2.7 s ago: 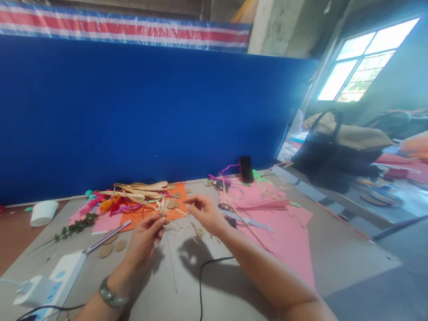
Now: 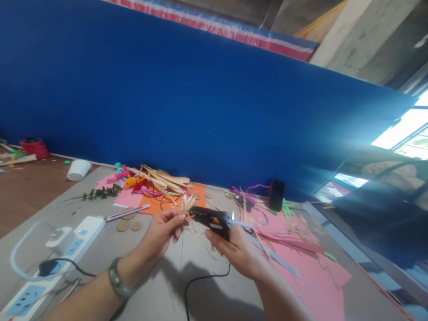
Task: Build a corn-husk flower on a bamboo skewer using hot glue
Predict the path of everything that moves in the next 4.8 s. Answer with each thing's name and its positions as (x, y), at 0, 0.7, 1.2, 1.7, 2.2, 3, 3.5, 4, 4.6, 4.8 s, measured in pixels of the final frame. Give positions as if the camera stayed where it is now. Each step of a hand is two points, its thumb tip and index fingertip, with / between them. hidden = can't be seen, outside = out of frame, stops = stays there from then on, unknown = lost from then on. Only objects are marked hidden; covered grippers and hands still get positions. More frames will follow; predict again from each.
black hot glue gun: (212, 220) (211, 222) (211, 222) (211, 221) (210, 224) (221, 219) (223, 210) (242, 235) (254, 239) (254, 239)
left hand: (185, 214)/(184, 219) (184, 215)/(184, 217) (184, 216)/(184, 218) (185, 216)/(184, 218) (184, 216)/(184, 218) (183, 213)/(181, 215) (183, 213)/(180, 213) (188, 220)/(185, 220) (189, 224)/(185, 227) (186, 223)/(183, 226)
right hand: (208, 229)/(204, 231) (208, 232)/(209, 240) (208, 232)/(208, 240) (208, 230)/(208, 238) (208, 232)/(204, 233) (217, 226)/(218, 226) (231, 218)/(228, 213) (249, 245)/(246, 234) (195, 224)/(193, 221) (194, 220)/(192, 218)

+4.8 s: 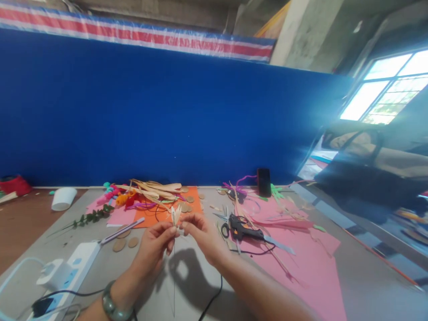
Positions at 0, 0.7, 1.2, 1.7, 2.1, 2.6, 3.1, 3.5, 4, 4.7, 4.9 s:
right hand: (183, 223)/(182, 222) (181, 226)/(184, 231) (180, 227)/(183, 231) (181, 227)/(183, 232) (181, 228)/(184, 233) (181, 228)/(184, 234) (184, 227)/(179, 231) (182, 229)/(177, 227) (182, 230)/(179, 223) (172, 248)/(172, 252) (173, 251)/(173, 253)

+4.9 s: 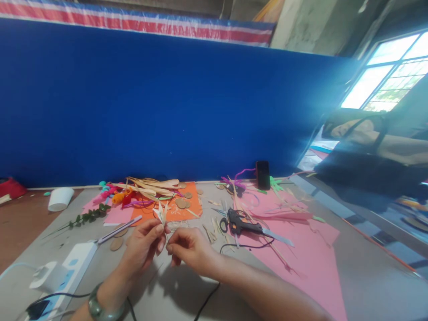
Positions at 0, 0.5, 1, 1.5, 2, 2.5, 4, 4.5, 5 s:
small corn-husk petal: hidden hidden hidden hidden hidden hidden (187, 213) (182, 222) (179, 221)
left hand: (163, 225)/(163, 227) (162, 229)/(158, 234) (162, 229)/(160, 235) (164, 227)/(162, 227) (164, 224)/(162, 223) (166, 224)/(164, 224) (171, 226)/(170, 229) (171, 231)/(168, 234) (169, 229)/(166, 230)
right hand: (169, 249)/(169, 251) (169, 252)/(169, 254) (168, 252)/(170, 255) (169, 249)/(170, 253) (211, 208)/(208, 210) (220, 220)/(216, 220) (193, 222)/(191, 223) (192, 224)/(190, 227) (176, 236)/(177, 228)

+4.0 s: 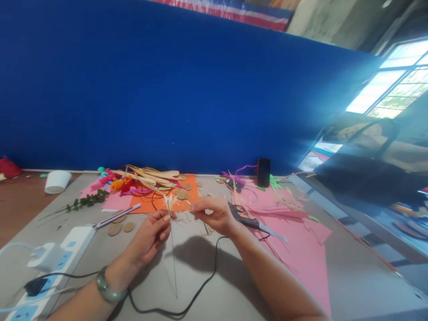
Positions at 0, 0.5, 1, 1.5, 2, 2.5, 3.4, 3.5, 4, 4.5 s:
corn-husk flower on bamboo skewer: (169, 211) (172, 213) (170, 214) (173, 217) (176, 219) stops
small corn-husk petal: (189, 204) (184, 212) stops
left hand: (171, 216)/(170, 219) (172, 220)/(169, 223) (170, 218)/(167, 219) (173, 220)/(169, 224) (174, 224)/(170, 227) (176, 225)/(171, 223) (177, 226)/(172, 228) stops
right hand: (194, 213)/(192, 214) (193, 215)/(191, 218) (177, 226)/(177, 217) (183, 212)/(188, 218) (184, 212)/(188, 219) (184, 214)/(189, 222) stops

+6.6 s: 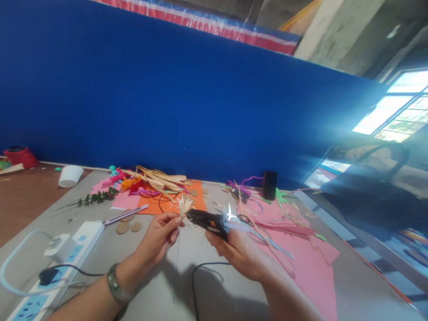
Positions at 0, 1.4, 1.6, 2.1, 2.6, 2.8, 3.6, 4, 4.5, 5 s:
corn-husk flower on bamboo skewer: (183, 214) (183, 215) (183, 214) (183, 215) (183, 215) (183, 214) (183, 215) (182, 216) (185, 220) (185, 223)
black hot glue gun: (209, 222) (208, 223) (207, 224) (208, 223) (206, 226) (208, 223) (223, 212) (235, 228) (245, 241) (259, 246)
left hand: (181, 218)/(179, 221) (183, 218)/(180, 223) (182, 218)/(180, 222) (182, 219)/(180, 223) (181, 219)/(180, 223) (181, 220)/(181, 223) (182, 219)/(179, 222) (182, 221)/(179, 223) (184, 227)/(179, 227) (183, 228)/(177, 228)
right hand: (209, 230)/(212, 246) (207, 230)/(213, 244) (207, 231)/(210, 242) (208, 231)/(211, 241) (208, 231)/(209, 240) (209, 229)/(209, 238) (220, 217)/(222, 219) (247, 239)/(241, 230) (252, 252)/(244, 232) (192, 226)/(191, 227)

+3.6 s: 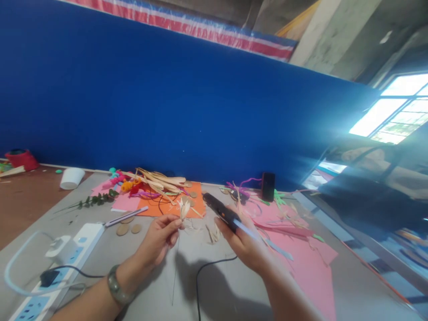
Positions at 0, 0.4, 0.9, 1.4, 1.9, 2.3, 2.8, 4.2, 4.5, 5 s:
corn-husk flower on bamboo skewer: (183, 216) (182, 217) (184, 221) stops
black hot glue gun: (222, 212) (234, 229) (243, 242) (257, 246) stops
left hand: (182, 220)/(179, 223) (182, 222)/(179, 224) (183, 227)/(179, 228) (182, 228)/(177, 229) (183, 231)/(178, 232) stops
right hand: (219, 218)/(221, 220) (246, 240)/(240, 231) (251, 252)/(243, 233) (191, 226)/(190, 227) (190, 224)/(192, 230) (191, 225)/(196, 234) (191, 226)/(196, 234) (190, 230)/(192, 235) stops

